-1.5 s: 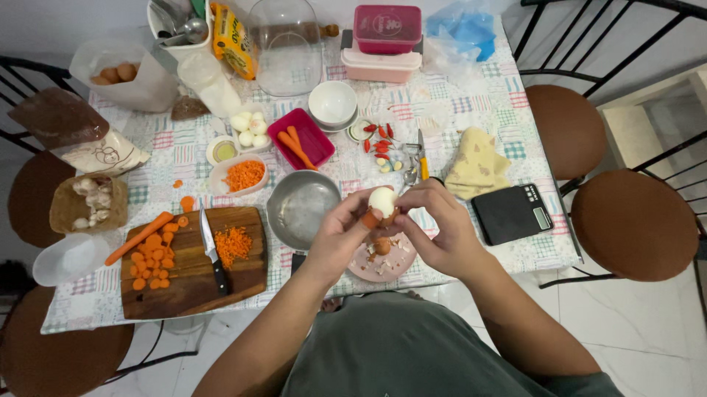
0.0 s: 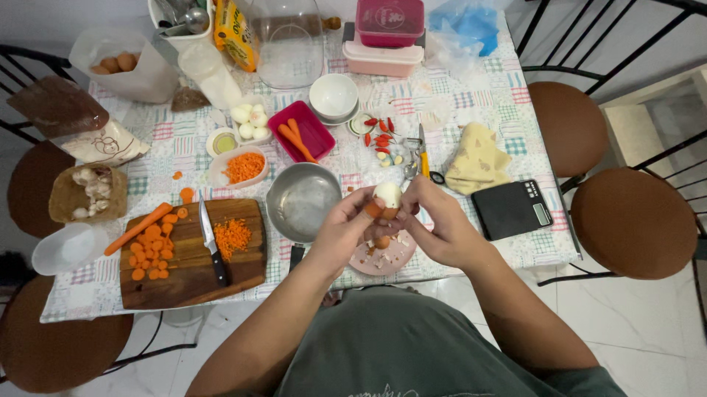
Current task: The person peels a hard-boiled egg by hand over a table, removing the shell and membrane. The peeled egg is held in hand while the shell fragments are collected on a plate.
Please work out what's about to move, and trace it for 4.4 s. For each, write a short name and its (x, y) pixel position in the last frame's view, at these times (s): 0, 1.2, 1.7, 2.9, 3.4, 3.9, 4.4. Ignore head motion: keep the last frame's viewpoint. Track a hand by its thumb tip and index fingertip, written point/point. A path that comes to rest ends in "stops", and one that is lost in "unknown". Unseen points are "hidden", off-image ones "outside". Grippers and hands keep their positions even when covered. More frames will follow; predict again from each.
left hand: (377, 203)/(389, 192) (370, 199)/(383, 194) (372, 202)/(384, 196) (382, 206)/(380, 183) (382, 218)/(380, 186) stops
right hand: (404, 219)/(406, 211) (399, 214)/(398, 200) (401, 217)/(411, 212) (402, 204)/(402, 192) (397, 212)/(400, 196) (399, 208)/(402, 199) (398, 206)/(400, 196)

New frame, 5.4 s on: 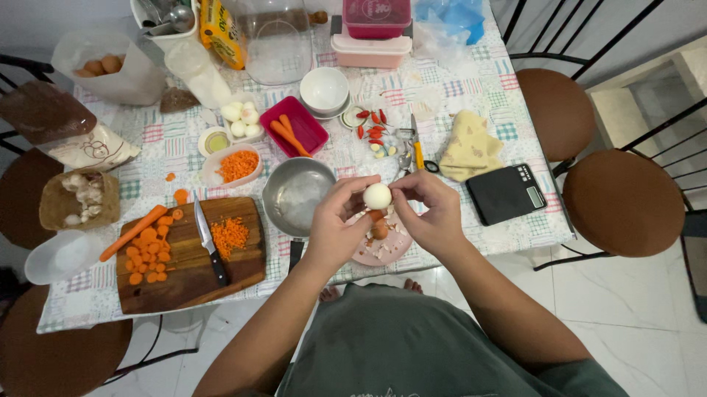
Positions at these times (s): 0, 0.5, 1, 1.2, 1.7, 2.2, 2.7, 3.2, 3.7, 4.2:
left hand: (378, 213)/(377, 180) (377, 213)/(374, 175) (383, 208)/(375, 168) (382, 197)/(379, 172) (372, 192)/(384, 175) (371, 196)/(379, 178) stops
right hand: (393, 192)/(393, 186) (393, 202)/(392, 185) (396, 206)/(394, 183) (396, 209)/(402, 187) (395, 201)/(399, 190) (391, 203)/(396, 192) (389, 201)/(390, 188) (394, 195)/(392, 184) (386, 206)/(390, 192) (386, 200)/(389, 190)

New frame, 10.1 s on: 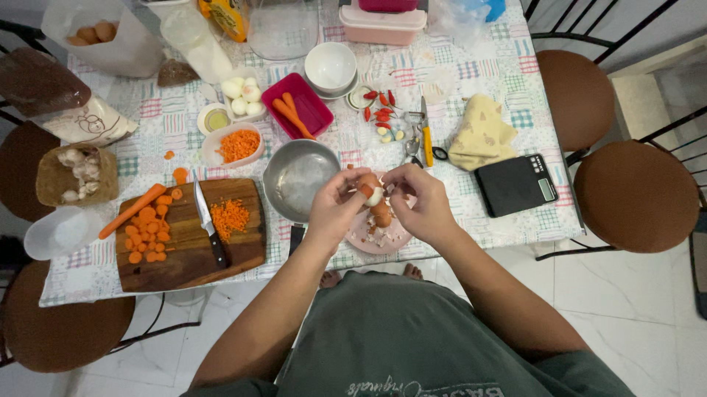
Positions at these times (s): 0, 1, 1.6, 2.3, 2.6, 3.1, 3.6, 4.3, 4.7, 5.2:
left hand: (368, 189)/(369, 173) (367, 184)/(374, 174) (375, 195)/(376, 176) (376, 199)/(369, 176) (373, 199)/(371, 183) (367, 194)/(368, 195) (372, 200)/(372, 178) (374, 206)/(372, 180) (375, 206)/(371, 178) (372, 207)/(369, 175)
right hand: (395, 191)/(388, 180) (386, 196)/(384, 185) (387, 195)/(390, 188) (382, 204)/(385, 193) (383, 207)/(386, 199) (383, 208)/(384, 200) (390, 197)/(389, 186) (386, 200)/(386, 189) (382, 201)/(386, 188) (388, 194)/(388, 184)

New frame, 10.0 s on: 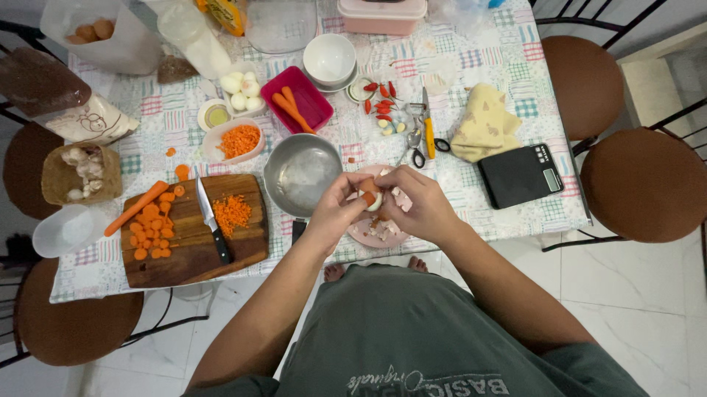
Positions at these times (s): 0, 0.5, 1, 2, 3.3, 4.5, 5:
left hand: (369, 195)/(371, 180) (365, 188)/(370, 177) (360, 185)/(367, 176) (370, 191)/(371, 179) (365, 189)/(368, 175) (367, 184)/(370, 176) (361, 179)/(362, 172)
right hand: (384, 196)/(380, 182) (385, 194)/(381, 181) (382, 194)/(380, 181) (381, 192)/(380, 180) (380, 193)/(381, 183) (388, 195)/(388, 184) (386, 206)/(389, 199)

